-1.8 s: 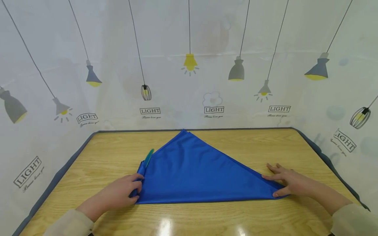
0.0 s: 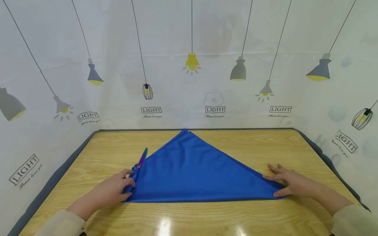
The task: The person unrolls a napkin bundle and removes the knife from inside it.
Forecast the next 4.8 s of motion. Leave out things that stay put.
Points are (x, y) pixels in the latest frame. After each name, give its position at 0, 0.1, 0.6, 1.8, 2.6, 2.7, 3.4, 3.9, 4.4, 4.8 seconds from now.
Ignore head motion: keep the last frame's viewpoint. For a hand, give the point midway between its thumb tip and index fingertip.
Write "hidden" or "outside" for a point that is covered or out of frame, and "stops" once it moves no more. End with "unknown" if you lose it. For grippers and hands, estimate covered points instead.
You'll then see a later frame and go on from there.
iridescent table knife: (140, 163) (140, 164) (136, 166) (129, 170) (122, 171) (122, 171) (121, 171) (117, 171) stops
left hand: (137, 189) (137, 189) (132, 188) (124, 189) (120, 189) (120, 189) (120, 188) (114, 187) stops

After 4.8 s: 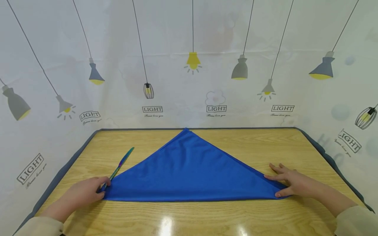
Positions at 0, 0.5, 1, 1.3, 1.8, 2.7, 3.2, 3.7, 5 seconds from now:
iridescent table knife: (116, 170) (118, 171) (118, 171) (118, 171) (118, 171) (119, 170) (119, 170) (120, 170) (120, 163)
left hand: (112, 187) (107, 187) (102, 188) (104, 185) (114, 175) (121, 173) (121, 173) (123, 173) (125, 165)

